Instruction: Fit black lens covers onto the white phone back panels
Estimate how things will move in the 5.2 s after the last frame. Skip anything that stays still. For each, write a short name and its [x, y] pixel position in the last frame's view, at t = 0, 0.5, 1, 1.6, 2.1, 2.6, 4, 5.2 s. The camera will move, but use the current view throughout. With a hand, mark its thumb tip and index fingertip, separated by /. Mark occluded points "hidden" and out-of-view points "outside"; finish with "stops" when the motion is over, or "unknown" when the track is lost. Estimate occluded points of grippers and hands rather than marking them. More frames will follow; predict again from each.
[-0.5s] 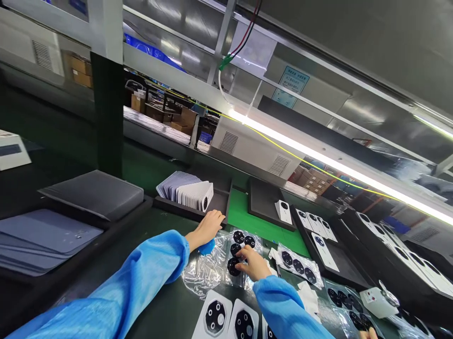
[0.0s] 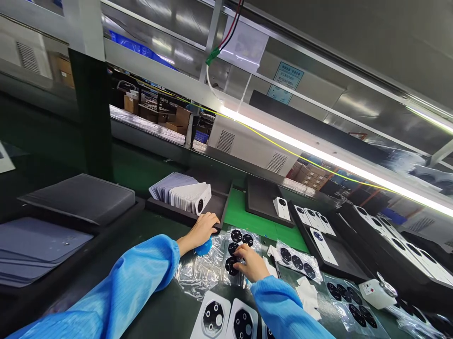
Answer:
white phone back panel: [209, 328] [209, 328] [209, 328] outside outside [211, 316] [219, 279] [215, 298]
round black lens cover: [231, 266] [231, 266] [231, 264] [231, 264] [233, 265] [260, 287] [244, 294] [224, 305]
left hand: [219, 229]/[220, 222] [219, 230]/[220, 223] [200, 246]/[205, 242] outside/[212, 308] outside/[218, 316] [219, 300]/[214, 298] [220, 284]/[219, 280] [221, 300]/[220, 296]
right hand: [231, 264]/[231, 257] [235, 264]/[228, 257] [233, 274]/[230, 259] [226, 263]/[228, 254] [233, 276]/[228, 258] [259, 293]/[258, 272] [244, 301]/[246, 279] [226, 316]/[225, 288]

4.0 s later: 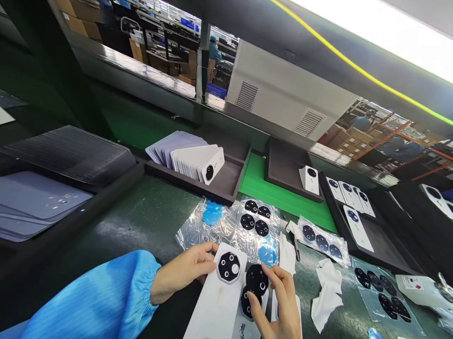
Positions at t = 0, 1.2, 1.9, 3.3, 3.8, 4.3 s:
white phone back panel: [216, 299] [205, 338] outside [195, 337] [193, 337] [192, 338]
round black lens cover: [257, 280] [232, 289] [232, 289] [223, 293] [223, 294] [223, 290]
left hand: [227, 270]/[228, 259] [226, 293]/[227, 281] [227, 293]/[227, 280] [223, 280]/[221, 287] [224, 279]/[224, 283] [227, 275]/[223, 282]
right hand: [256, 288]/[260, 265] [234, 301]/[234, 273] [234, 301]/[233, 273] [211, 303]/[226, 277] [211, 302]/[226, 278] [239, 297]/[237, 275]

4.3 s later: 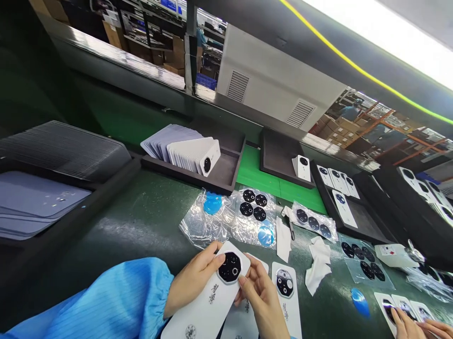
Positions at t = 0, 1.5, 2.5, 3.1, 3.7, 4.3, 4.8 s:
white phone back panel: [210, 299] [207, 310] [209, 311] [218, 313] [219, 323] [216, 318] [221, 319]
round black lens cover: [229, 266] [229, 277] [230, 275] [232, 278] [228, 287] [223, 277] [223, 277]
left hand: [233, 252]/[229, 260] [237, 293]/[235, 266] [226, 293]/[231, 262] [233, 287]/[233, 270] [237, 270]/[222, 274] [235, 259]/[219, 267] [237, 258]/[218, 269]
right hand: [244, 270]/[241, 254] [243, 276]/[237, 261] [230, 284]/[227, 265] [242, 269]/[232, 275] [236, 267]/[233, 273] [223, 290]/[219, 268] [230, 277]/[226, 280]

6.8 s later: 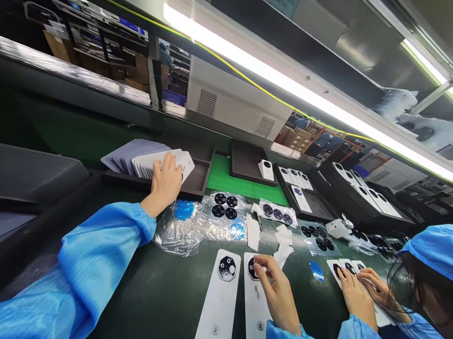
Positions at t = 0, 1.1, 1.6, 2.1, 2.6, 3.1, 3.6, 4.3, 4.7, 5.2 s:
white phone back panel: [220, 299] [213, 309] [195, 289] [192, 300] [195, 296] [215, 246] [218, 242] stops
round black lens cover: [231, 214] [231, 213] [232, 212] [223, 264] [226, 270] [239, 242] stops
left hand: [187, 176]/[191, 179] [206, 309]/[215, 272] [199, 263]/[202, 256] [198, 267]/[203, 258] [200, 262]/[203, 253] [217, 224]/[220, 217] stops
right hand: [255, 263]/[250, 262] [227, 207]/[228, 204] [226, 213]/[227, 206] [222, 274]/[220, 251] [222, 278]/[224, 256] [237, 244]/[240, 232] [238, 240]/[240, 230] stops

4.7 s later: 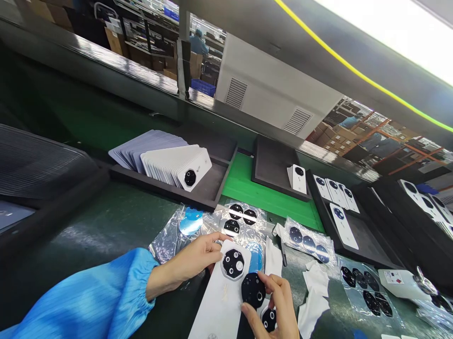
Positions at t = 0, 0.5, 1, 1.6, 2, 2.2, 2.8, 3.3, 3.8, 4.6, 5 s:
white phone back panel: [222, 297] [222, 297] [222, 301] [220, 303] [220, 336] outside outside outside outside outside outside
round black lens cover: [253, 290] [253, 289] [253, 289] [253, 290] [236, 300] [234, 306] [233, 306] [233, 305] [233, 307] [229, 310] [225, 314]
left hand: [226, 257]/[232, 246] [225, 258]/[233, 246] [223, 260]/[233, 246] [225, 262]/[234, 248] [225, 292]/[235, 274] [226, 297]/[235, 278] [227, 297]/[234, 278] [226, 297]/[234, 277] [227, 299]/[235, 280] [226, 307]/[235, 277] [223, 309]/[231, 277]
right hand: [250, 294]/[256, 272] [250, 294]/[256, 272] [251, 298]/[256, 272] [250, 299]/[255, 273] [234, 307]/[240, 281] [230, 313]/[236, 286] [229, 312]/[235, 288] [230, 312]/[235, 288] [231, 314]/[234, 288] [225, 319]/[231, 296] [230, 326]/[227, 292]

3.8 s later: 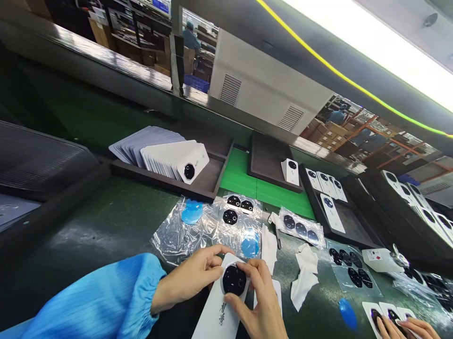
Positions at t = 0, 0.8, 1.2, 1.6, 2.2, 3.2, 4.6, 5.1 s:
white phone back panel: [222, 311] [215, 318] [211, 318] [204, 318] [202, 320] [200, 320] outside outside
round black lens cover: [234, 281] [230, 283] [227, 286] [225, 284] [225, 286] [223, 282] [220, 306] [211, 307]
left hand: [229, 272]/[235, 259] [229, 278]/[235, 257] [226, 281]/[232, 257] [217, 266]/[226, 252] [223, 276]/[226, 252] [229, 278]/[226, 250] [231, 278]/[216, 288] [224, 287]/[212, 287]
right hand: [232, 287]/[235, 265] [227, 292]/[232, 271] [231, 297]/[228, 269] [223, 292]/[227, 270] [215, 294]/[228, 273] [239, 281]/[230, 272] [234, 288]/[239, 315] [228, 289]/[227, 312]

